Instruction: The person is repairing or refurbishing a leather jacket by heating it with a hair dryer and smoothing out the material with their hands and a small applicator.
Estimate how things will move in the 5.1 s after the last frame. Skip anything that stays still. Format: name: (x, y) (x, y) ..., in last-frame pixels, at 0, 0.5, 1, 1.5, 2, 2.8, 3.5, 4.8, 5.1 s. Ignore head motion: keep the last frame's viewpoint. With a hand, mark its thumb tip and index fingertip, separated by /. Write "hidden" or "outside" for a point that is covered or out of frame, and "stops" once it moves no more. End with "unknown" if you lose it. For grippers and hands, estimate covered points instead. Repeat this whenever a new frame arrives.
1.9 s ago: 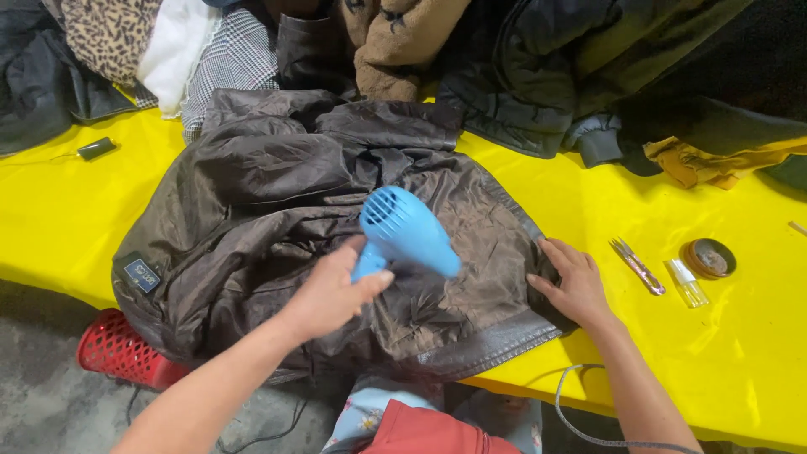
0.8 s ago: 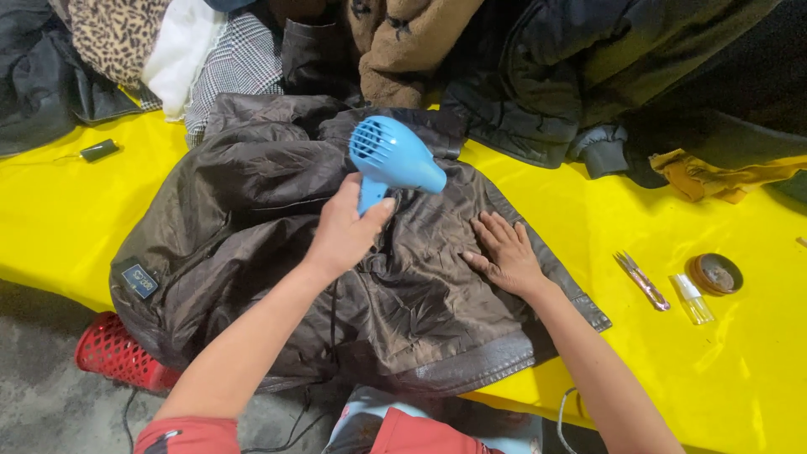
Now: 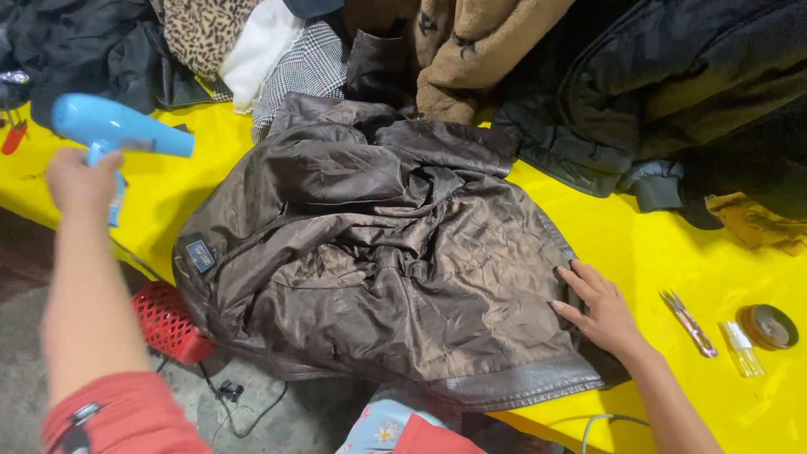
blue hair dryer: (107, 130) (178, 165) (185, 163) stops
dark brown leather jacket: (385, 259) (385, 259) (391, 250) (376, 244) (410, 206) (407, 231) (399, 230) (399, 230) (407, 236)
left hand: (121, 153)/(104, 168) (174, 174)/(148, 190) (368, 430)/(364, 363) (363, 377)/(335, 344) (221, 275)/(252, 233) (357, 163)/(342, 155) (473, 293)/(468, 242) (379, 210)/(379, 182) (292, 235)/(253, 168)
right hand: (555, 305)/(557, 269) (568, 339)/(568, 290) (606, 344)/(595, 309) (663, 262)/(631, 237) (709, 197)/(715, 190) (637, 237)/(651, 238) (545, 269)/(568, 244) (577, 267)/(601, 243) (601, 326)/(622, 300)

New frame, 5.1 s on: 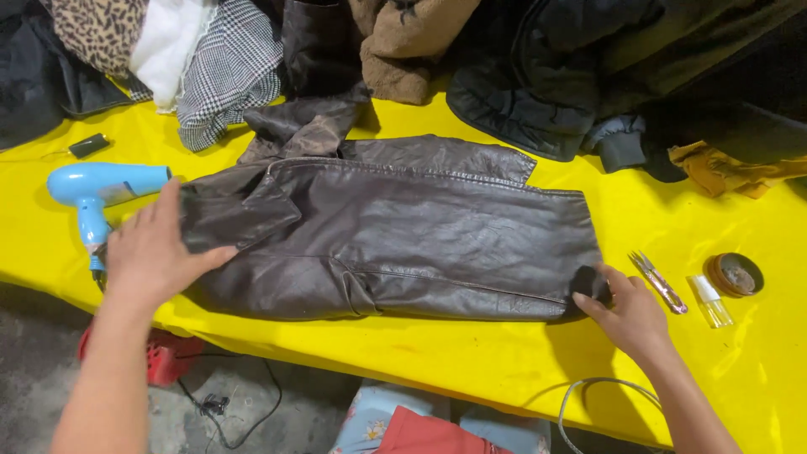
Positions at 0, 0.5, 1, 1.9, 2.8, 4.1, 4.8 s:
dark brown leather jacket: (366, 233) (360, 214) (365, 169) (418, 114) (377, 231) (350, 169) (322, 195)
left hand: (238, 250)/(180, 181) (149, 168)/(160, 168) (249, 11)/(257, 17) outside/(191, 8) (347, 164)/(302, 125) (312, 20)/outside (366, 302)/(349, 227)
right hand: (576, 296)/(595, 265) (664, 182)/(660, 160) (463, 299)/(467, 276) (575, 127)/(583, 139) (490, 293)/(483, 254) (591, 169)/(563, 157) (564, 235)/(566, 197)

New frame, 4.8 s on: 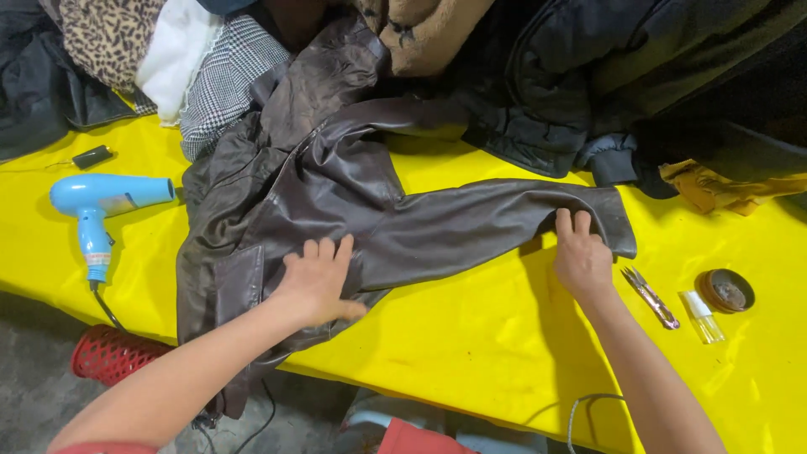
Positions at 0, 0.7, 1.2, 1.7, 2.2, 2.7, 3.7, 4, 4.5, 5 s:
dark brown leather jacket: (322, 208) (313, 200) (327, 252) (323, 243) (323, 243) (323, 243) (326, 244) (329, 239) (328, 249) (328, 249)
left hand: (363, 315)/(347, 240) (324, 273)/(361, 237) (393, 205)/(412, 194) (397, 215)/(390, 193) (429, 303)/(432, 245) (430, 303)/(433, 243) (372, 375)/(366, 308) (327, 351)/(350, 308) (349, 345)/(372, 323) (356, 354)/(371, 325)
right hand: (560, 250)/(562, 213) (613, 207)/(614, 199) (478, 246)/(493, 206) (483, 253)/(505, 217) (519, 264)/(534, 235) (520, 262)/(535, 237) (458, 291)/(461, 256) (493, 278)/(494, 243) (498, 308)/(501, 275) (503, 302)/(504, 276)

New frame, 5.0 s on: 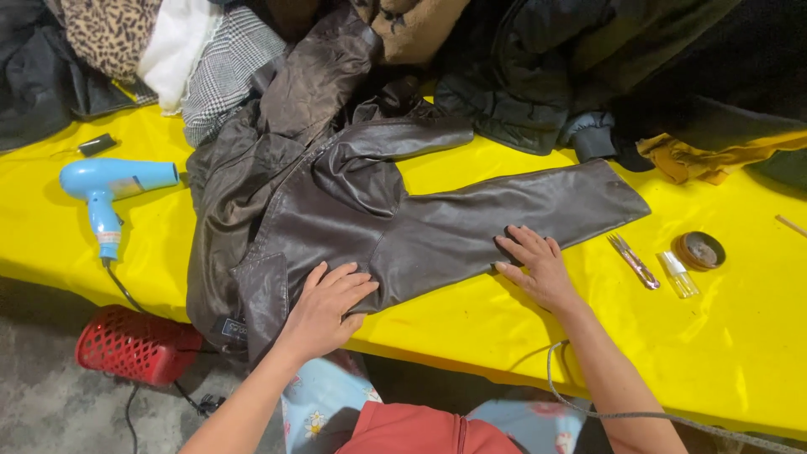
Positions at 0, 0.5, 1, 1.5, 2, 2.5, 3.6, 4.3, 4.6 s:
dark brown leather jacket: (330, 214) (330, 214) (339, 214) (358, 221) (369, 224) (363, 223) (367, 205) stops
left hand: (361, 313)/(374, 286) (347, 309)/(373, 287) (361, 317)/(386, 301) (415, 327)/(437, 300) (439, 339)/(452, 306) (440, 247)/(444, 216) (431, 281)/(434, 211) stops
right hand: (496, 262)/(496, 241) (498, 260)/(497, 239) (506, 237)/(517, 214) (489, 215)/(493, 193) (452, 239)/(440, 214) (443, 293)/(441, 238) (533, 238)/(541, 218) (506, 249)/(507, 223) (518, 247)/(517, 225)

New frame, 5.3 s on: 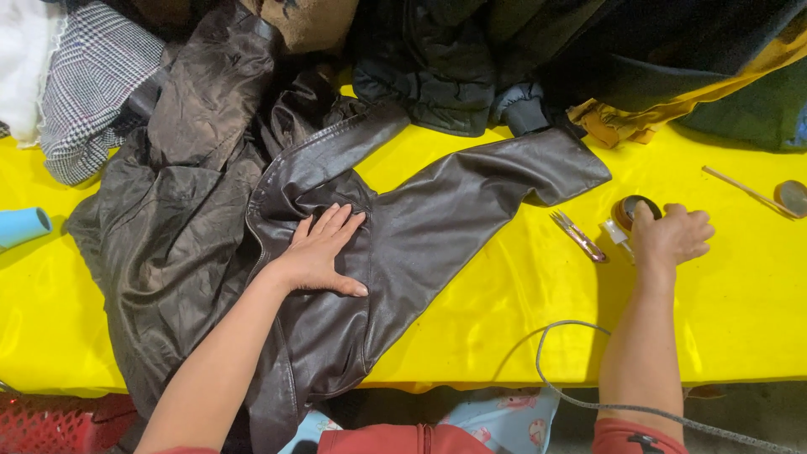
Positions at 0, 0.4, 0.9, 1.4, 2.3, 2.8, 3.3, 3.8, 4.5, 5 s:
small gray applicator pad: (641, 212) (643, 210) (644, 399) (418, 387) (399, 280) (393, 280) (385, 299) (376, 321) (378, 287) (386, 309)
left hand: (364, 295)/(362, 214) (364, 295)/(362, 216) (365, 297)/(362, 216) (366, 296)/(363, 216) (374, 303)/(372, 220) (378, 308)/(382, 230) (382, 272)/(388, 211) (382, 278)/(388, 212) (361, 263)/(378, 202) (364, 264)/(377, 203)
right hand: (646, 203)/(666, 207) (651, 206)/(657, 208) (646, 415)/(626, 395) (431, 387)/(426, 324) (403, 286)/(400, 273) (398, 286)/(396, 274) (384, 306)/(382, 296) (377, 318)/(376, 309) (385, 292)/(379, 281) (391, 313)/(388, 303)

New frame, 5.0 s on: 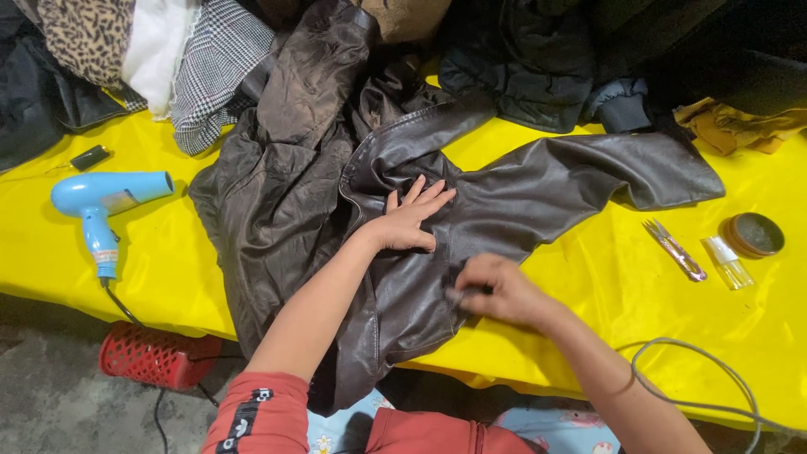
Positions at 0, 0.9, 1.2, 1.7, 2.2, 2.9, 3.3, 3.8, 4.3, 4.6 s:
small gray applicator pad: (456, 296) (742, 228) (738, 226) (438, 261) (434, 265) (523, 191) (460, 188) (452, 186) (445, 223) (505, 194)
left hand: (435, 252)/(453, 192) (444, 269)/(452, 193) (439, 268)/(451, 194) (428, 252)/(451, 185) (425, 251)/(448, 183) (443, 270)/(450, 190) stops
right hand: (460, 301)/(457, 291) (759, 234)/(765, 229) (755, 216)/(763, 215) (441, 262)/(435, 252) (437, 265)/(432, 256) (516, 199)/(525, 192) (462, 199)/(463, 186) (453, 188)/(456, 178) (449, 220)/(450, 206) (495, 204)/(503, 194)

